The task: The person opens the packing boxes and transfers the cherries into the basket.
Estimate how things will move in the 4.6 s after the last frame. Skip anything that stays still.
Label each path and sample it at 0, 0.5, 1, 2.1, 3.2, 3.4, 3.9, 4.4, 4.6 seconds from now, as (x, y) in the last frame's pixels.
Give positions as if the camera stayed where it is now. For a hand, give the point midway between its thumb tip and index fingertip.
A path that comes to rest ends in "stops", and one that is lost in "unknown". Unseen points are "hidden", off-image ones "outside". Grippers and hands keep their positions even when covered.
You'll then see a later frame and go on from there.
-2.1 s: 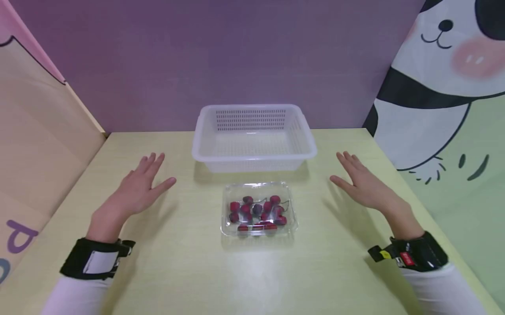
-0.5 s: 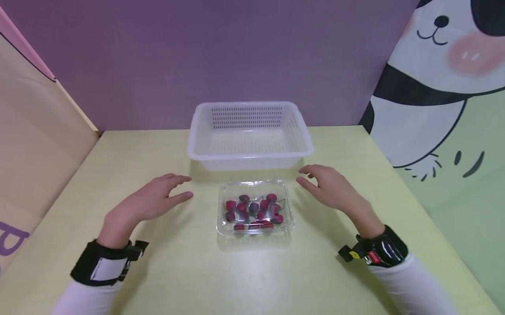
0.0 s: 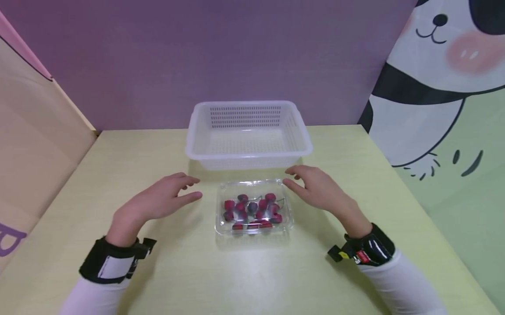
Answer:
left hand: (201, 188) (216, 191) (230, 188) (233, 195) (239, 192) (239, 193) (243, 199) (246, 204) (246, 205)
right hand: (286, 178) (278, 180) (271, 181) (271, 188) (269, 193) (268, 195) (269, 198) (274, 197) (275, 197)

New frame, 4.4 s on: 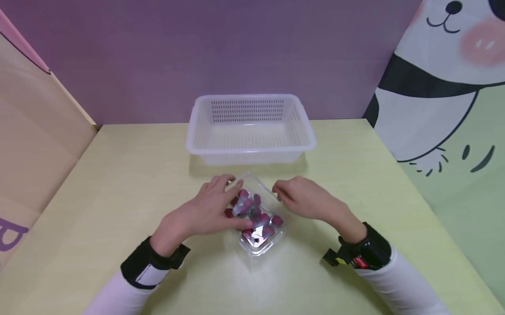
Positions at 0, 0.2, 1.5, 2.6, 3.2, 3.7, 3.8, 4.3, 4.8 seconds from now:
left hand: (248, 201) (248, 202) (246, 200) (250, 215) (254, 216) (257, 217) stops

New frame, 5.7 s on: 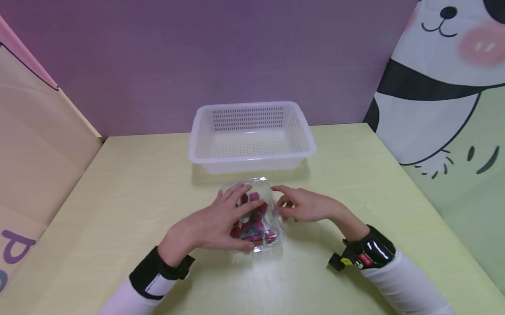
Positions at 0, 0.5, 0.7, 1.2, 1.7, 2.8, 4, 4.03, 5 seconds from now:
right hand: (275, 201) (274, 196) (273, 194) (274, 195) (275, 193) (275, 187) stops

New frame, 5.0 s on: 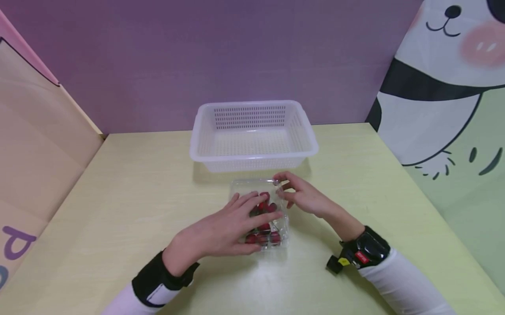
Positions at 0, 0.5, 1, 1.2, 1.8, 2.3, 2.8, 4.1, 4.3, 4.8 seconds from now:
left hand: (272, 232) (273, 234) (273, 235) (273, 235) (272, 232) (272, 228) (271, 221) (249, 207) (243, 205) (228, 202)

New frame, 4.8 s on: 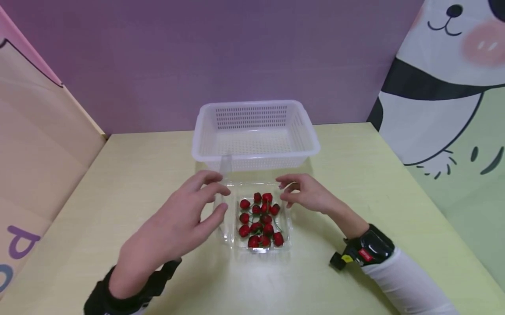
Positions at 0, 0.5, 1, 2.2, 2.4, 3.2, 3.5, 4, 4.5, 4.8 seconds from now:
clear plastic clamshell box: (261, 219) (262, 218) (262, 218) (265, 213) (267, 211) (268, 209) stops
left hand: (230, 202) (214, 196) (195, 206) (182, 217) (187, 215) (192, 223) (193, 224) (196, 228) (211, 218) (223, 213)
right hand: (280, 189) (279, 188) (279, 188) (284, 183) (285, 181) (287, 179) (286, 178) (286, 181) (279, 189) (276, 191)

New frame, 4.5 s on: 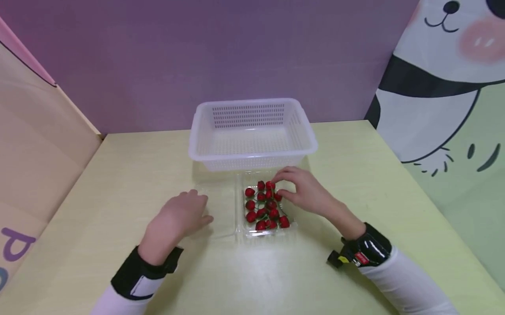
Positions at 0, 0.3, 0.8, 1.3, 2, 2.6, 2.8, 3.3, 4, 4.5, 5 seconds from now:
pair of red cherries: (270, 191) (270, 191) (270, 191) (270, 192) (270, 193) (271, 184) (271, 181) (285, 161) (301, 141) (305, 139) (300, 144)
left hand: (208, 218) (219, 212) (247, 209) (259, 213) (258, 215) (257, 217) (258, 218) (258, 221) (263, 222) (268, 227) (265, 228)
right hand: (276, 188) (273, 190) (271, 197) (268, 200) (267, 195) (267, 181) (268, 175) (285, 154) (308, 132) (312, 129) (308, 134)

